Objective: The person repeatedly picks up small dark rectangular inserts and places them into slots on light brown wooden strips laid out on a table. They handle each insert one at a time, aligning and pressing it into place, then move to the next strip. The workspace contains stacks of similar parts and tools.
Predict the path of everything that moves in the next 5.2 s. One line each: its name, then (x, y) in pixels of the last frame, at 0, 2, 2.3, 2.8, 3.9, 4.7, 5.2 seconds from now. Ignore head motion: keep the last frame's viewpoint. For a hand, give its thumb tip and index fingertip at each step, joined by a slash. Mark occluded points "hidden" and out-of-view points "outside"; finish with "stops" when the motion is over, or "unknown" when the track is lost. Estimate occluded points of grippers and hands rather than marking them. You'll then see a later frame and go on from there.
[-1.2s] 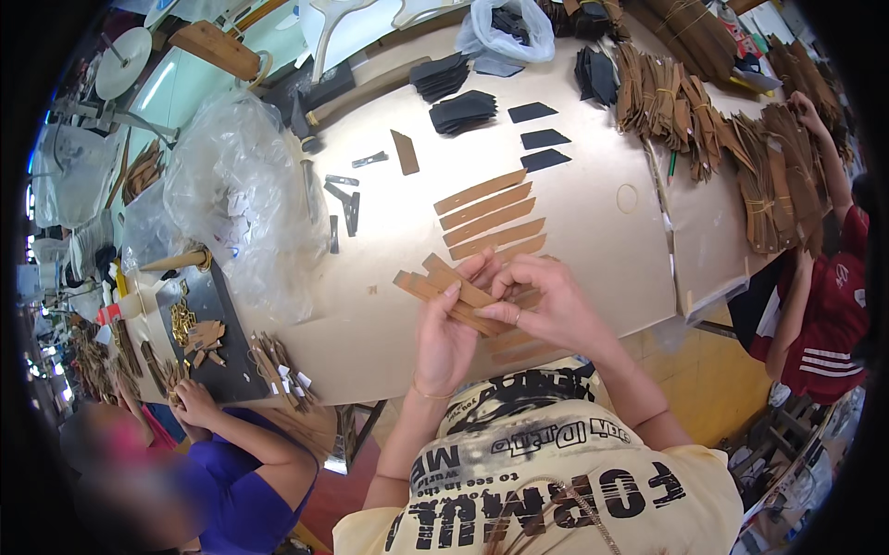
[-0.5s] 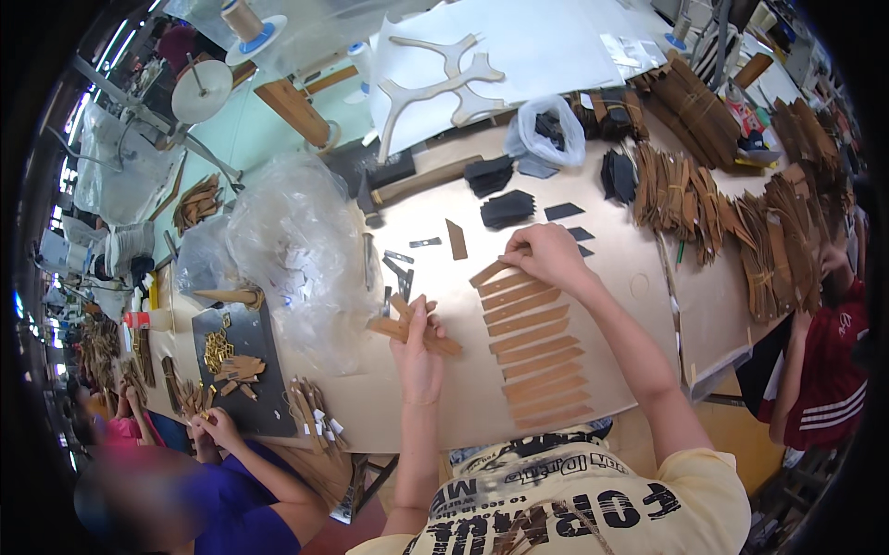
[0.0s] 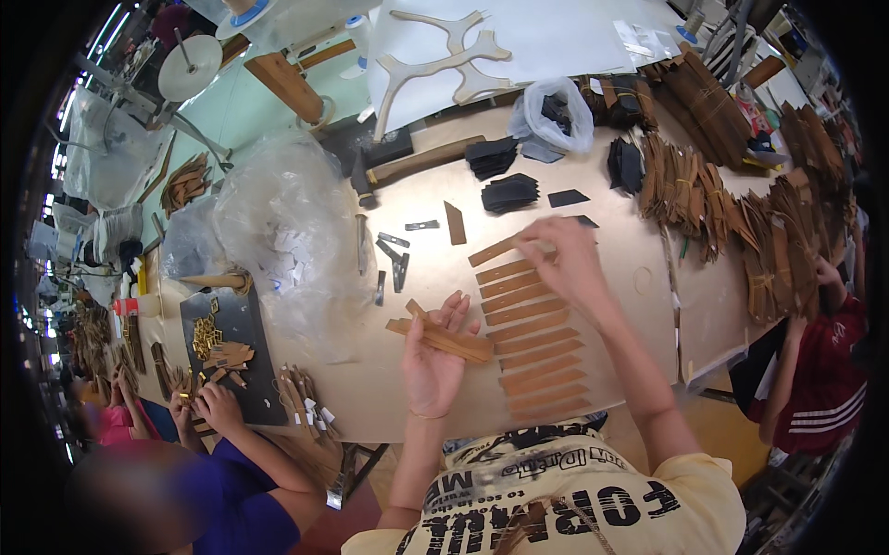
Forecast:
light brown strip: (444, 339) (652, 246) (466, 362) (450, 408) stops
light brown strip: (442, 333) (651, 245) (459, 357) (332, 431) (412, 368) (441, 345) (441, 345)
light brown strip: (442, 337) (651, 245) (454, 364) (331, 431) (403, 383) (417, 382) (420, 382)
light brown strip: (439, 339) (651, 245) (441, 371) (323, 435) (381, 397) (390, 395) (395, 398)
left hand: (409, 317)/(439, 311) (513, 535)/(547, 509) (446, 361)/(477, 329) (305, 437)/(308, 399) (387, 381)/(399, 356) (403, 377)/(411, 356) (415, 388)/(411, 392)
right hand: (516, 251)/(518, 242) (654, 248)/(656, 241) (482, 368)/(478, 355) (453, 405)/(453, 397) (426, 377)/(430, 368) (431, 380)/(433, 369) (429, 389)/(436, 379)

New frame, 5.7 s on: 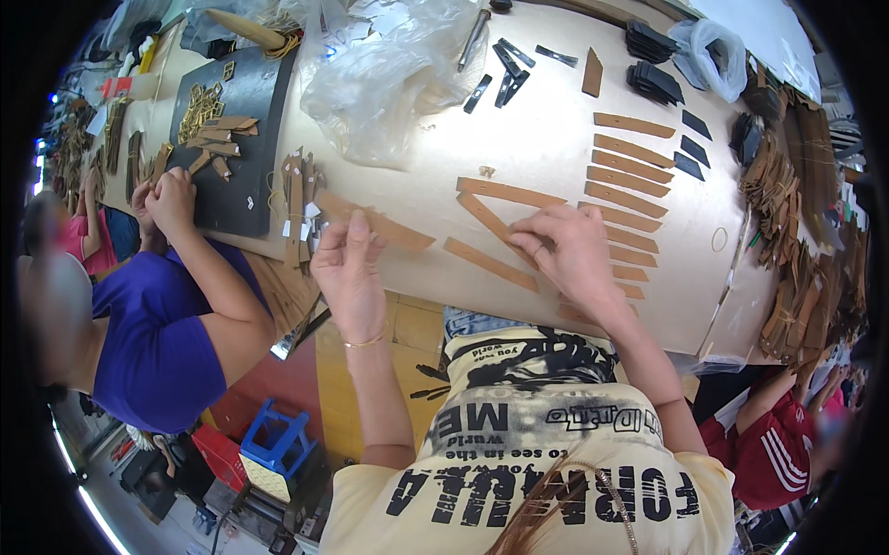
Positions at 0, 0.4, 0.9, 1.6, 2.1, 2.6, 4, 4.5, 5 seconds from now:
light brown strip: (496, 226) (488, 237) (510, 251) stops
light brown strip: (375, 222) (438, 208) (505, 184) (519, 159) stops
small dark rectangular insert: (556, 55) (556, 55) (556, 55) (556, 55) (556, 55) (580, 76) (616, 132) (612, 127) (611, 126)
left hand: (361, 218)/(363, 220) (422, 203)/(424, 202) (484, 179)/(485, 169) (507, 217)/(498, 160) (522, 194)/(515, 151) (556, 118)/(548, 94) (598, 138)/(593, 134) stops
right hand: (513, 239)/(521, 228) (494, 242)/(489, 228) (544, 190)/(530, 173) (541, 163)/(541, 160) (578, 91)/(576, 77) (596, 101)/(579, 105) (625, 138)/(626, 141) stops

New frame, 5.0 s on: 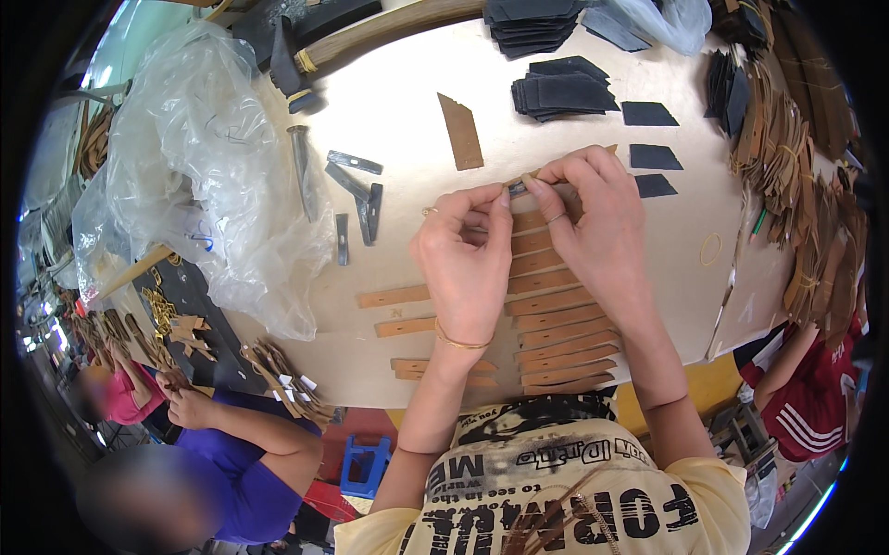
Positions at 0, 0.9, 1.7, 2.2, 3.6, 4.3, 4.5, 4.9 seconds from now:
small dark rectangular insert: (342, 239) (342, 239) (350, 215) (374, 294) (410, 327) (349, 287) (348, 307) (494, 361)
small dark rectangular insert: hidden hidden hidden hidden hidden (418, 242) (416, 184) (416, 184)
left hand: (502, 200)/(497, 195) (494, 217)/(500, 184) (356, 221)/(344, 212) (380, 290)/(367, 278) (409, 320)/(403, 314) (350, 289)/(351, 276) (348, 309)/(350, 298) (473, 348)/(473, 329)
right hand: (538, 184)/(549, 182) (538, 173)/(557, 139) (575, 204)/(579, 198) (448, 308)/(443, 289) (442, 329)/(435, 317) (434, 249)/(443, 242) (429, 229)/(454, 221) (502, 329)/(481, 310)

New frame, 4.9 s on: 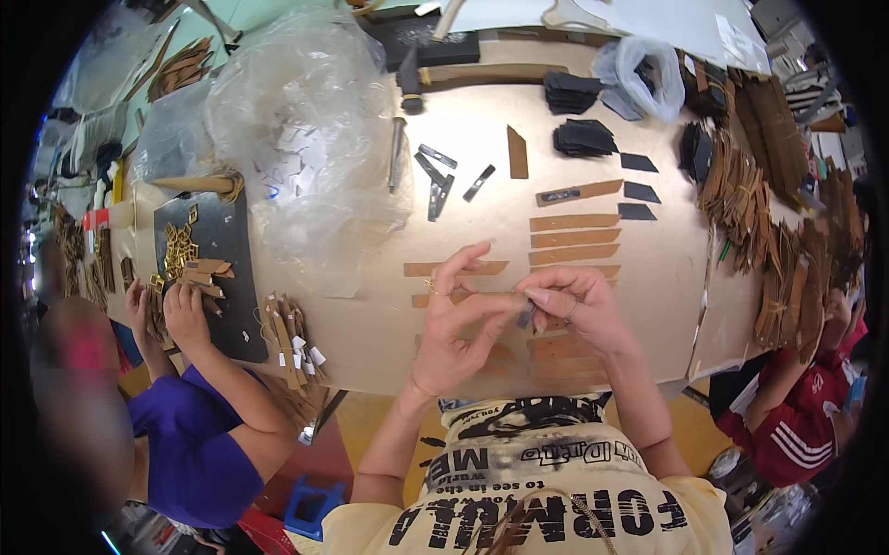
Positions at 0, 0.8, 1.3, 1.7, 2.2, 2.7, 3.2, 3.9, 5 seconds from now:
small dark rectangular insert: (526, 312) (556, 223) stops
small dark rectangular insert: (479, 182) (479, 182) (479, 182) (479, 182) (479, 182) (479, 182) (481, 183) (564, 287) (563, 282)
left hand: (505, 310)/(510, 289) (536, 227)/(532, 221) (534, 222)/(529, 222) (536, 223)/(530, 220) (524, 228)/(528, 219) (512, 247)/(529, 225) (470, 205)/(468, 198) (541, 299)/(535, 275) (521, 301)/(544, 305)
right hand: (533, 289)/(515, 279) (566, 228)/(563, 208) (559, 228)/(565, 205) (560, 227)/(569, 200) (567, 225)/(583, 191) (589, 241)/(572, 220) (555, 253)/(553, 226) (563, 292)/(574, 247) (576, 272)/(581, 258)

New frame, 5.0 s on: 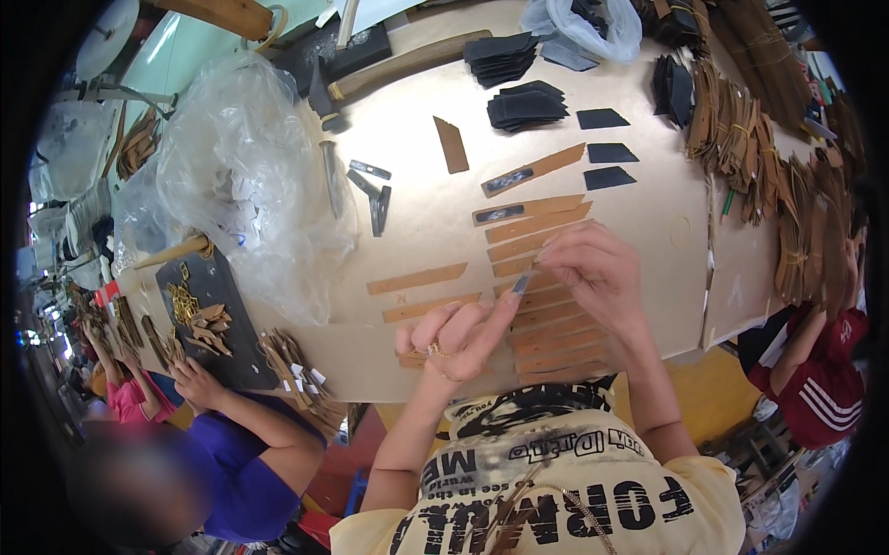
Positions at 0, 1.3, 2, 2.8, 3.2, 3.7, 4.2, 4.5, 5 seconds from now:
small dark rectangular insert: (524, 280) (413, 242) (407, 246) (367, 250) (406, 258) (475, 284) (576, 320) (543, 322) (522, 289)
left hand: (492, 300)/(510, 305) (418, 272)/(413, 249) (411, 267)/(406, 246) (353, 275)/(352, 261) (353, 270)/(409, 247) (454, 289)/(456, 264) (551, 327)/(554, 310) (531, 317)/(528, 310) (514, 291)/(509, 274)
right hand: (543, 263)/(543, 248) (439, 265)/(430, 255) (431, 263)/(425, 254) (418, 210)/(443, 196) (434, 272)/(439, 259) (561, 274)/(575, 262) (610, 306)/(624, 270) (546, 331)/(559, 319) (543, 289)/(549, 284)

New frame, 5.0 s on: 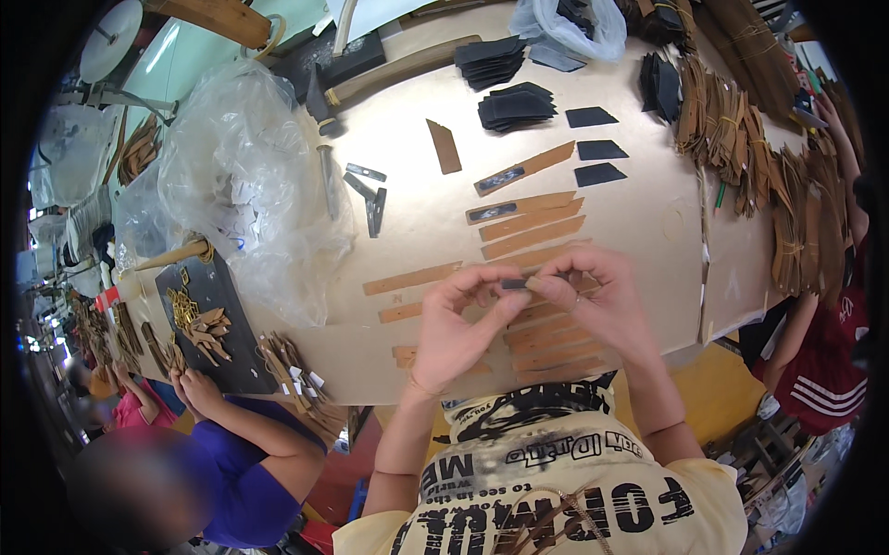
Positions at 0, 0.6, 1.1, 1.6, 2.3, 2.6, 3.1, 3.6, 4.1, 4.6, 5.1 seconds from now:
small dark rectangular insert: (515, 283) (506, 228) stops
small dark rectangular insert: (376, 212) (376, 212) (376, 212) (376, 212) (376, 212) (376, 212) (386, 207) (420, 230) (444, 235) (412, 220) (414, 221)
small dark rectangular insert: hidden hidden hidden hidden hidden hidden (383, 202) (410, 227) (358, 206) (429, 252) (508, 304)
left hand: (508, 287)/(503, 272) (494, 239)/(486, 240) (495, 239)/(488, 242) (490, 249)/(486, 225) (482, 269)/(493, 230) (484, 260)/(490, 228) (381, 231)/(375, 223) (406, 264)/(397, 255) (375, 235)/(353, 218) (357, 209)/(351, 203) (487, 308)/(494, 298)
right hand: (537, 284)/(543, 279) (524, 227)/(533, 230) (527, 227)/(535, 228) (524, 228)/(536, 230) (544, 205)/(556, 203) (550, 238)/(538, 213) (542, 247)/(531, 218) (414, 250)/(420, 247) (443, 231)/(453, 257) (418, 230)/(448, 225) (518, 296)/(509, 284)

